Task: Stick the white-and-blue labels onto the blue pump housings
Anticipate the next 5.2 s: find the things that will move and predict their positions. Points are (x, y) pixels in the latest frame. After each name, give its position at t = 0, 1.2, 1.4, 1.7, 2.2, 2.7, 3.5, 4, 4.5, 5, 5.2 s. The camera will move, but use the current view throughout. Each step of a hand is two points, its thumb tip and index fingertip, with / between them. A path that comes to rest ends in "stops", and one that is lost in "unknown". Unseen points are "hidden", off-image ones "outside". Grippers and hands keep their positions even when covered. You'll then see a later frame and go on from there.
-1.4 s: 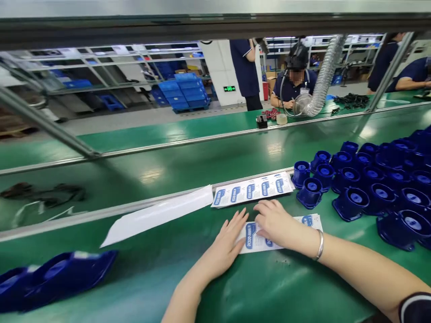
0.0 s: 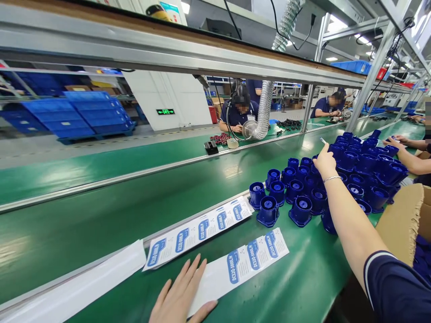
blue pump housing: hidden (186, 290) (186, 291) (190, 282) (187, 281) (192, 280) (192, 280) (195, 280) (193, 280) stops
white-and-blue label: (324, 142) (205, 266) (211, 257) (214, 265) (214, 267) stops
left hand: (207, 296)/(205, 262) (166, 281)/(193, 265) (164, 283)/(188, 260) (191, 285)/(178, 260) (187, 281)/(170, 260) (191, 281)/(176, 260) (190, 282)/(179, 259) (191, 282)/(180, 259) (192, 281)/(181, 257) (201, 281)/(179, 258) (200, 281)/(178, 258)
right hand: (314, 160)/(329, 142) (208, 263)/(220, 244) (212, 260)/(214, 235) (207, 273)/(222, 260) (202, 277)/(219, 262) stops

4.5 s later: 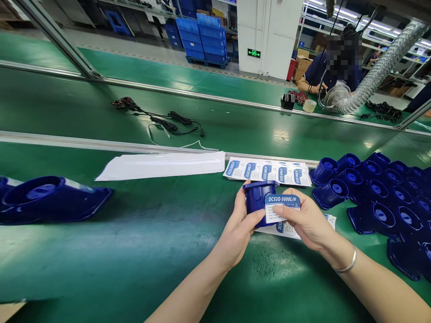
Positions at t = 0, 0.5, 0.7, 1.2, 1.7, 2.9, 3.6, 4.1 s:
blue pump housing: (260, 204) (259, 203) (260, 203) (260, 203) (258, 206) (252, 204) (261, 211) (258, 214)
white-and-blue label: (281, 207) (282, 208) (282, 208) (282, 208) (280, 211) (270, 209) (267, 218) (261, 223)
left hand: (264, 205)/(252, 179) (272, 211)/(251, 179) (272, 211)/(251, 178) (272, 212)/(250, 178) (263, 200)/(248, 179) (258, 202)/(255, 190) (253, 210)/(257, 198) (243, 210)/(257, 203)
right hand: (276, 209)/(284, 205) (276, 209)/(285, 207) (276, 209)/(285, 207) (275, 209)/(285, 206) (272, 213)/(280, 210) (284, 198)/(292, 210) (286, 203)/(293, 221) (279, 207)/(283, 209)

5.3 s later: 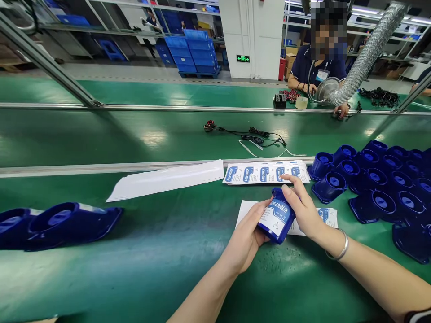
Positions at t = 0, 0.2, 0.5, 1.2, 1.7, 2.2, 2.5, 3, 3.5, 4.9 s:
blue pump housing: (277, 216) (278, 214) (277, 213) (270, 216) (272, 210) (268, 222) (268, 222) (271, 215) (268, 222) (273, 215)
white-and-blue label: (275, 218) (275, 216) (274, 215) (266, 220) (269, 213) (265, 227) (268, 229) (267, 220) (263, 230) (270, 220)
left hand: (264, 205)/(275, 201) (266, 206)/(277, 201) (273, 212)/(272, 198) (261, 201)/(271, 199) (285, 222)/(270, 198) (264, 202)/(271, 202) (271, 209)/(271, 202) (288, 226)/(271, 199) (268, 206)/(269, 202) (287, 224)/(276, 202)
right hand: (283, 189)/(280, 179) (282, 190)/(282, 177) (282, 190)/(284, 176) (280, 212)/(278, 181) (288, 194)/(279, 178) (283, 220)/(274, 191) (287, 217)/(275, 193) (289, 209)/(280, 185) (278, 224)/(268, 197) (278, 201)/(271, 184)

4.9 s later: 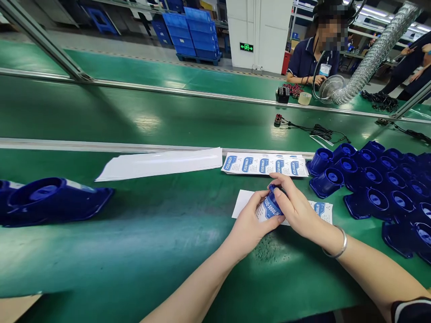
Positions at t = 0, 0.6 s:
blue pump housing: (271, 205) (275, 196)
white-and-blue label: (268, 209) (272, 198)
left hand: (284, 214)/(274, 193) (281, 215)/(268, 185)
right hand: (278, 192)/(271, 175) (289, 173)/(279, 168)

